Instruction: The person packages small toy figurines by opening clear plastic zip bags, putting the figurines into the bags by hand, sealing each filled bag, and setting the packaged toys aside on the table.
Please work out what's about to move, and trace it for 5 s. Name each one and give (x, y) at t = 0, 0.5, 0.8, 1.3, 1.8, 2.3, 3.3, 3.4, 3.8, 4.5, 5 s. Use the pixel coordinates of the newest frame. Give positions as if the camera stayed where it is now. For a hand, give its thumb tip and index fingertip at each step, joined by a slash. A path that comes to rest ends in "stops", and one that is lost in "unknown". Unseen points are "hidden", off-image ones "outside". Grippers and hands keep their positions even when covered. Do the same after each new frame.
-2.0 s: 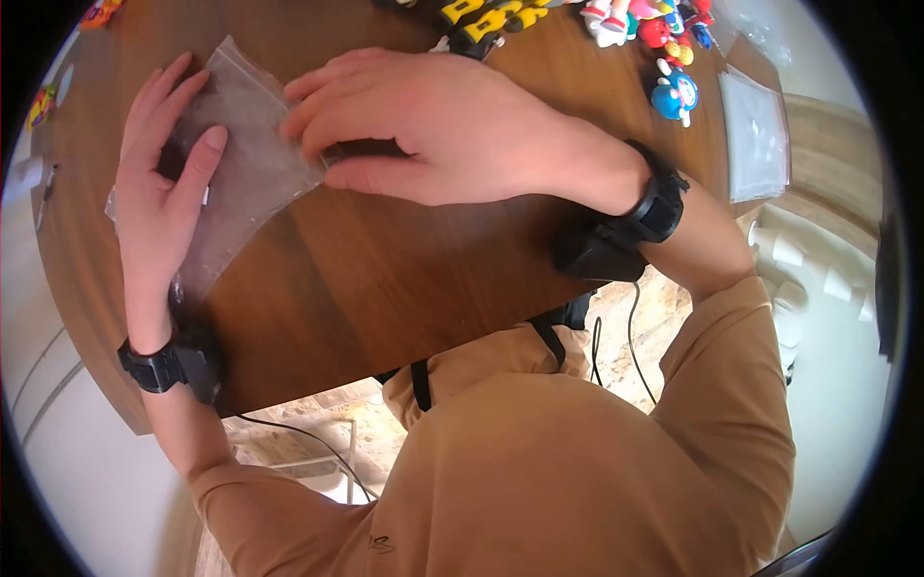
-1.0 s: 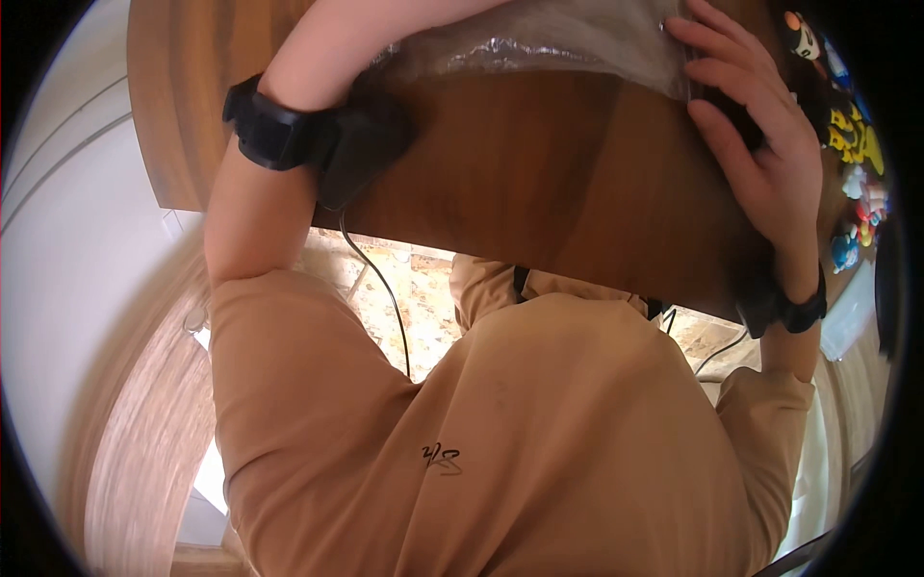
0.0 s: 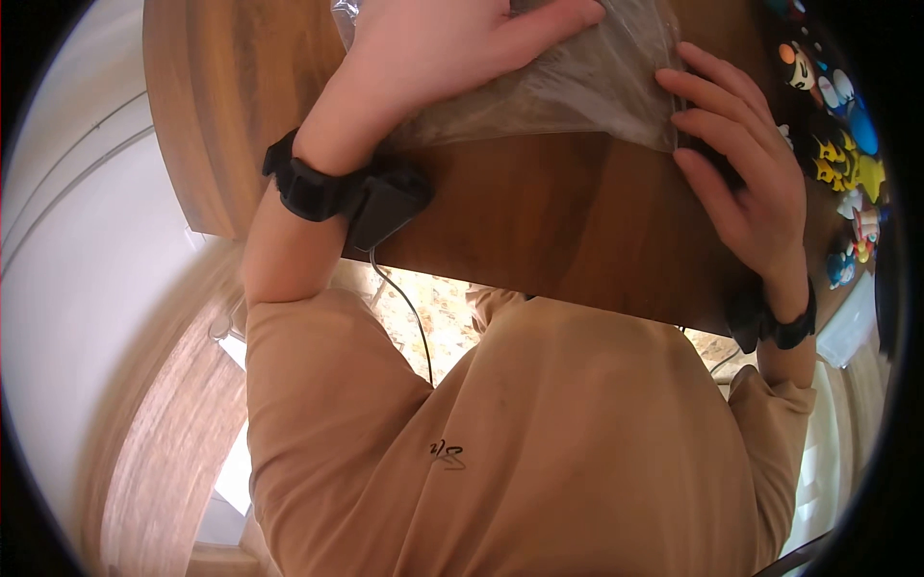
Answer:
clear plastic zip bag: (541, 79) (539, 71) (542, 77) (539, 60) (529, 16) (545, 19) (550, 10) (553, 6) (531, 16) (538, 20) outside
left hand: (573, 2)/outside (574, 5)/outside (576, 5)/outside (587, 5)/outside (578, 7)/outside (599, 18)/outside (593, 17)/outside (588, 16)/outside (590, 4)/outside (677, 103)/(694, 4) (713, 44)/(729, 9)
right hand: (693, 150)/(691, 122) (694, 159)/(694, 131) (699, 164)/(690, 133) (689, 153)/(691, 128) (685, 165)/(692, 133) (687, 173)/(689, 148) (687, 174)/(698, 154) (692, 176)/(700, 149) (700, 177)/(708, 147) (832, 233)/(843, 204) (832, 217)/(856, 194)

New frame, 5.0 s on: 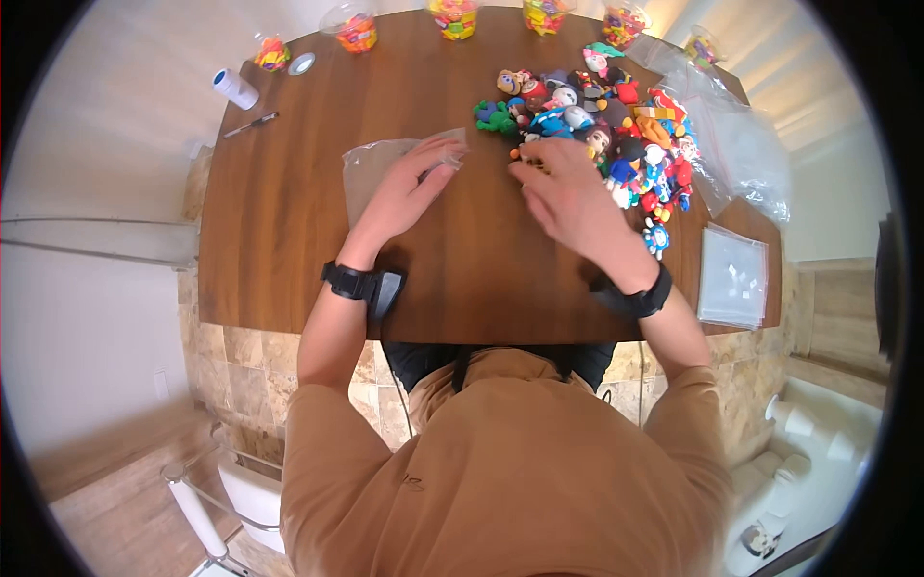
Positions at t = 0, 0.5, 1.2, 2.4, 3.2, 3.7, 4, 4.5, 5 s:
clear plastic zip bag: (401, 173) (429, 175) (444, 169) hidden (433, 202) (422, 183) (415, 171) (407, 174) (402, 176)
blue Doraemon figurine: (549, 124) (549, 124) (549, 124) (549, 124) (549, 124) (549, 124) (549, 124) (549, 124) (512, 168)
left hand: (453, 172)/(463, 155) (474, 200)/(472, 150) (480, 194)/(472, 155) (456, 172)/(470, 161) (441, 171)/(461, 158) (451, 169)/(464, 151) (432, 163)/(446, 140) (438, 151)/(451, 127) (431, 168)/(445, 141)
right hand: (534, 192)/(517, 170) (469, 189)/(464, 199) (474, 181)/(472, 198) (476, 195)/(475, 197) (468, 202)/(462, 197) (469, 198)/(458, 198) (463, 192)/(453, 193) (513, 171)/(520, 138) (513, 178)/(504, 150)

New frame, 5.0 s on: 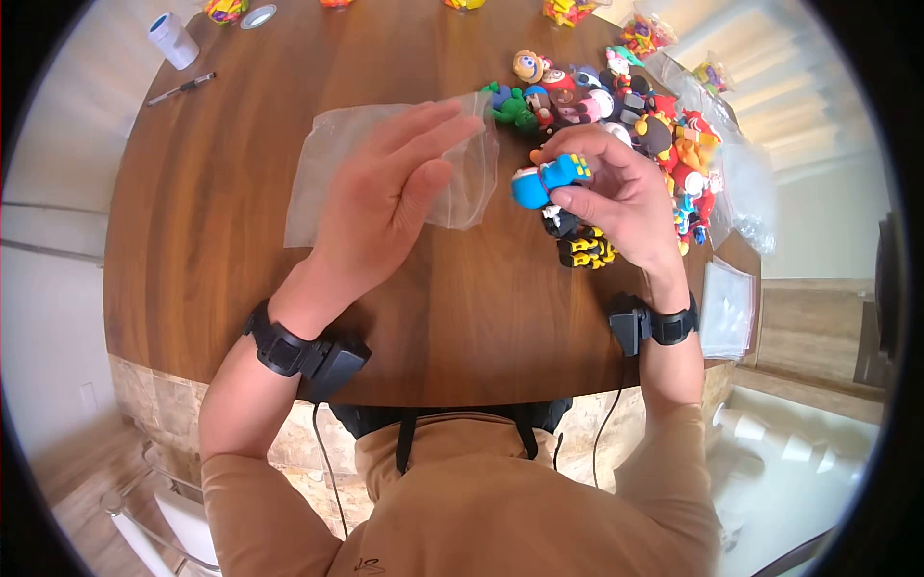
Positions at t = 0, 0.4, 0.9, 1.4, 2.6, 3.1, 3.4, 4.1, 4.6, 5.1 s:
clear plastic zip bag: (393, 170) (414, 185) (414, 197) (410, 197) (349, 192) (351, 175) (352, 172) (350, 181) (350, 187) (398, 202)
blue Doraemon figurine: (549, 179) (526, 200) (497, 226) (466, 213) (366, 170) (374, 152) (372, 149) (372, 143) (369, 149) (412, 155)
Shin-chan figurine with red shirt and yellow shorts: hidden hidden (557, 159) (557, 159) (557, 159) (551, 160) (547, 160) (512, 184) (487, 184) (481, 184)
left hand: (446, 163)/(470, 124) (471, 190)/(485, 148) (488, 209)/(503, 168) (492, 232)/(497, 170) (455, 213)/(461, 165) (442, 209)/(455, 164) (446, 215)/(454, 165) (420, 197)/(411, 194) (456, 201)/(450, 197) (473, 221)/(474, 201)
right hand: (554, 194)/(550, 153) (538, 222)/(532, 192) (520, 236)/(502, 208) (506, 234)/(500, 218) (474, 249)/(452, 230) (559, 171)/(532, 161) (562, 171)/(539, 154) (527, 181)/(542, 159) (500, 182)/(511, 170) (521, 184)/(498, 153)

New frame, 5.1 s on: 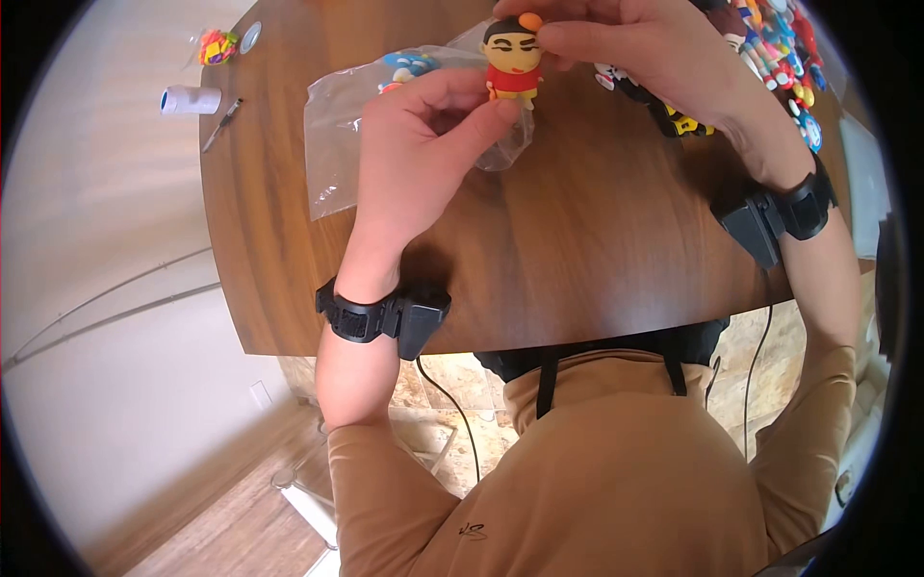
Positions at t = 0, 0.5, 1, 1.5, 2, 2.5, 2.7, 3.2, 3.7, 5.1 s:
clear plastic zip bag: (411, 123) (394, 131) (407, 165) (415, 164) (415, 165) (385, 137) (379, 124) (425, 108) (396, 105) (281, 112)
blue Doraemon figurine: (407, 69) (396, 79) hidden hidden hidden hidden (370, 64) (436, 51) (421, 48) hidden
Shin-chan figurine with red shirt and yellow shorts: (513, 65) (529, 52) (539, 39) (539, 41) (541, 39) (543, 37) (531, 34) (531, 51) (497, 49) (359, 113)
left hand: (510, 108)/(508, 86) (514, 137)/(509, 101) (497, 141)/(491, 137) (505, 144)/(505, 138) (504, 141)/(498, 133) (496, 125)/(500, 108) (467, 101)/(471, 89) (478, 95)/(487, 82) (455, 81)/(457, 70) (160, 139)/(168, 118)
right hand: (542, 41)/(503, 22) (535, 19)/(510, 6) (535, 3)/outside (541, 6)/outside (540, 2)/outside outside outside (562, 6)/(549, 14) (529, 5)/(524, 17) (268, 79)/(263, 70)

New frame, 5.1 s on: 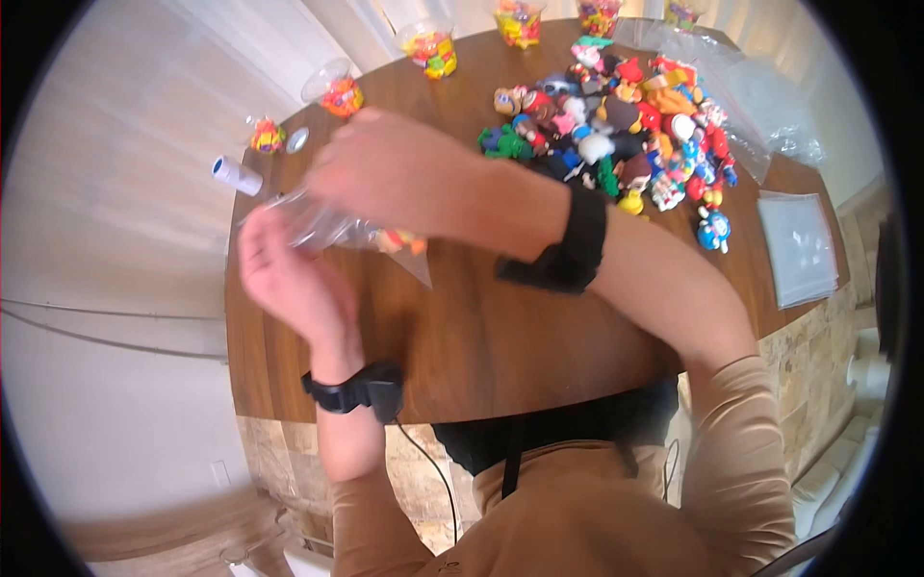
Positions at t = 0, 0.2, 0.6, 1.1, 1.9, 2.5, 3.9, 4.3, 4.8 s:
clear plastic zip bag: (354, 228) (333, 228) (393, 248) (393, 240) (451, 236) (446, 228) (489, 244) (482, 246) (450, 246)
blue Doraemon figurine: hidden (336, 239) (370, 235) (362, 229) hidden hidden hidden hidden hidden
Shin-chan figurine with red shirt and yellow shorts: (400, 241) (335, 268) (360, 267) (352, 264) hidden hidden hidden hidden hidden
green Hulk figurine: (504, 143) (504, 143) (504, 143) (491, 181) (488, 160) (462, 209) (499, 245) (510, 259) (464, 258)
red and blue figurine: hidden hidden hidden hidden hidden (508, 142) (497, 182) (524, 224) (449, 244)
left hand: (269, 214)/(276, 201) (274, 220)/(280, 210) (463, 253)/(460, 241) (453, 242)/(444, 231) (435, 210)/(435, 208) (419, 207)/(418, 207) (462, 227)/(462, 222) (439, 210)/(449, 203) (414, 210)/(424, 195)
right hand: (348, 202)/(344, 194) (366, 195)/(352, 175) (517, 157)/(504, 142) (520, 188)/(492, 171) (528, 160)/(496, 144) (491, 214)/(476, 189) (525, 187)/(507, 183) (550, 206)/(515, 201) (494, 274)/(468, 250)

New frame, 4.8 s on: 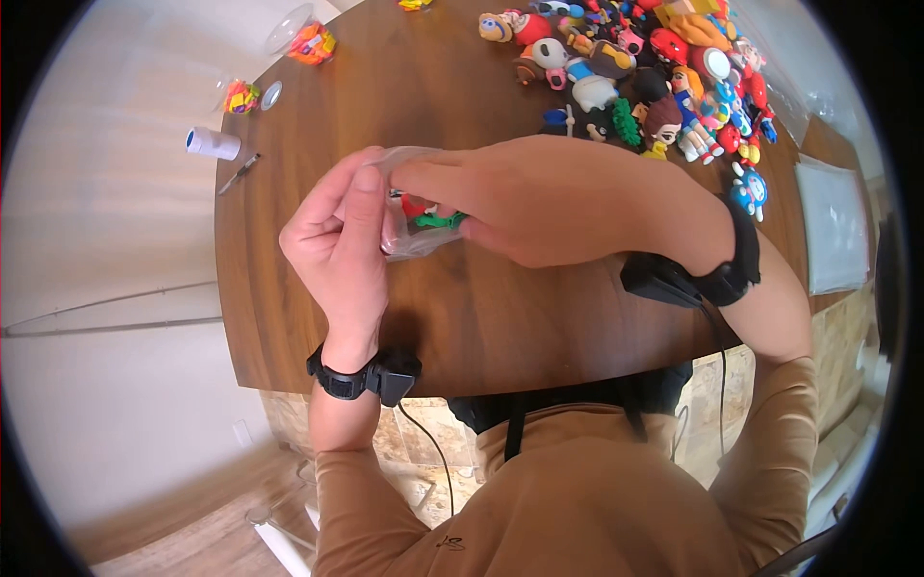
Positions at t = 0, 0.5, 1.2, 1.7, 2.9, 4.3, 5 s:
clear plastic zip bag: (416, 209) (320, 202) (380, 244) (452, 169) (430, 250) (389, 213) (378, 231)
blue Doraemon figurine: hidden (336, 224) (374, 253) (448, 209) hidden hidden hidden
Shin-chan figurine with red shirt and yellow shorts: hidden (327, 259) (384, 285) (445, 248) (388, 319) hidden hidden
green Hulk figurine: (437, 221) (341, 182) hidden hidden (357, 293) hidden hidden
red and blue figurine: (416, 206) (331, 225) (367, 278) (432, 227) (387, 291) hidden hidden
small figurine in blue and white: hidden hidden hidden hidden hidden (380, 214) (398, 220)
black round-headed figurine: (555, 144) (555, 144) (555, 144) (555, 144) (555, 144) hidden (499, 127)
left hand: (364, 171)/(380, 148) (248, 177)/(262, 155) (338, 213)/(340, 168) (421, 180)/(433, 163) (410, 303)/(439, 209) (437, 236)/(354, 121) (420, 239)/(387, 148)
right hand: (474, 240)/(443, 211) (402, 135)/(383, 143) (410, 198)/(404, 169) (542, 150)/(538, 138) (563, 169)/(526, 146) (362, 184)/(370, 188) (511, 168)/(472, 140)

